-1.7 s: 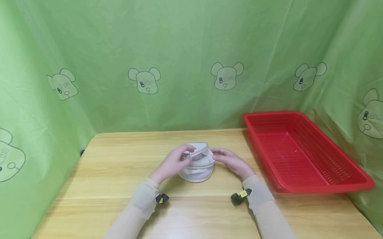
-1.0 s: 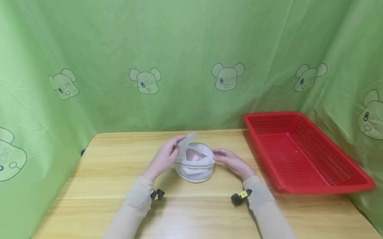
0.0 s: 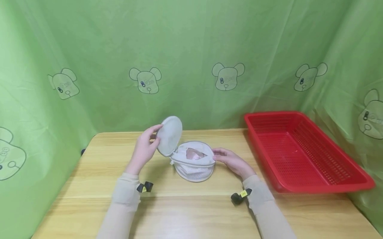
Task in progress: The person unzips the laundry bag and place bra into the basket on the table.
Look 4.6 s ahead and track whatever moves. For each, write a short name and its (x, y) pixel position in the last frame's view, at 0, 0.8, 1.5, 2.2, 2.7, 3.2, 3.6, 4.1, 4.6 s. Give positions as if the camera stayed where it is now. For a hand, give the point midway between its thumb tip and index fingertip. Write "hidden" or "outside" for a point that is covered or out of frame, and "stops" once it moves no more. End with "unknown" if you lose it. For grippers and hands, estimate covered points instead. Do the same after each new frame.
left hand: (171, 132) (161, 134) (155, 139) (150, 144) (148, 154) (148, 158) (150, 159) (149, 159) (146, 154)

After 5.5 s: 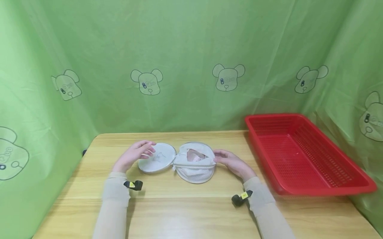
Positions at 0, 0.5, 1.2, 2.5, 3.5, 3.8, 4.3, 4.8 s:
left hand: (163, 144) (179, 152) (186, 159) (187, 163) stops

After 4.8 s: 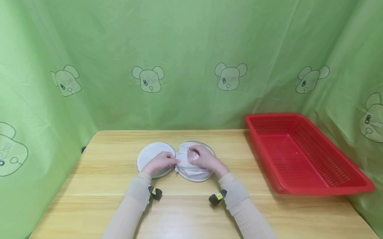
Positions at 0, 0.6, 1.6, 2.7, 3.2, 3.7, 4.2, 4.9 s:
pink bra: (194, 156) (192, 160) (193, 155) (193, 145) (196, 141) (200, 137) (204, 136) (209, 133)
right hand: (199, 154) (199, 158) (201, 156) (203, 148) (205, 144) (207, 139) (211, 136) (216, 133)

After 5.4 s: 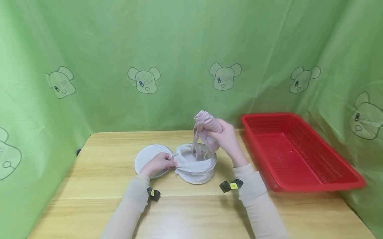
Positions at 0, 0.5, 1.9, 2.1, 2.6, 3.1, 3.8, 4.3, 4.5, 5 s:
pink bra: (208, 127) (209, 123) (217, 109) (217, 108) (220, 105) (231, 97) (240, 86) (246, 78) (247, 76) (259, 72)
right hand: (215, 127) (217, 123) (225, 109) (225, 108) (227, 106) (237, 99) (245, 90) (250, 81) (252, 80) (263, 77)

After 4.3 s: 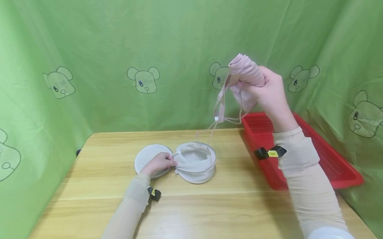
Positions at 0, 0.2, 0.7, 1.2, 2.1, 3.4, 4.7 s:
pink bra: (245, 77) (247, 75) (259, 71) (273, 69) (311, 69) (307, 94) (289, 110)
right hand: (250, 80) (251, 79) (263, 76) (277, 74) (310, 73) (310, 98) (294, 113)

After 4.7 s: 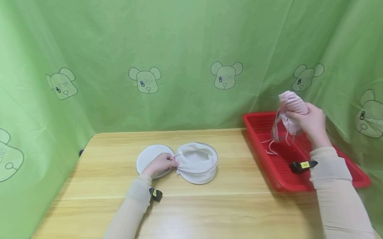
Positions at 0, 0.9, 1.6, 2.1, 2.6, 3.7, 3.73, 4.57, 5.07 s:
pink bra: (292, 109) (283, 118) (275, 124) (274, 129) (274, 130) (271, 135) (271, 136) (270, 140) (272, 144)
right hand: (297, 112) (290, 120) (284, 125) (283, 131) (283, 133) (279, 137) stops

